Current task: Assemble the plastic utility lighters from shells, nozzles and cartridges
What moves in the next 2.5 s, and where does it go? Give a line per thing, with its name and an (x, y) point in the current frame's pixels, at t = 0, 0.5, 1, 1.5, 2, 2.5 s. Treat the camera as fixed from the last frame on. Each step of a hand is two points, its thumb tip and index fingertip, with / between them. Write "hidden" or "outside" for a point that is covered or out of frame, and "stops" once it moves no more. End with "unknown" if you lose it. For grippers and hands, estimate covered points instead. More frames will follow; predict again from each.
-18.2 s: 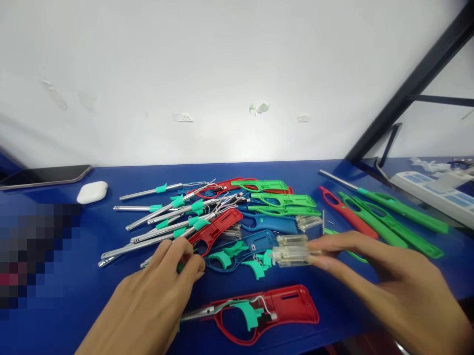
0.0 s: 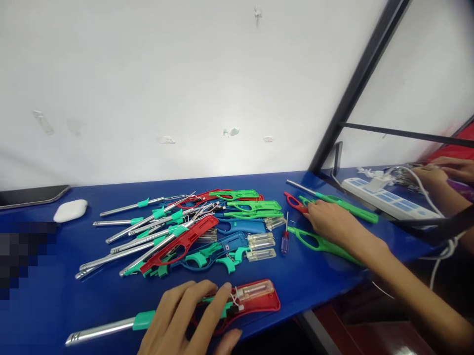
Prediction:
red lighter cover shell: (304, 207) (314, 203) (262, 275) (236, 298) (234, 306) (235, 306)
right hand: (301, 220)/(300, 209) (321, 208)/(319, 209) (289, 277)/(276, 263) (262, 305)/(242, 276) (254, 315)/(241, 288) (252, 311)/(238, 290)

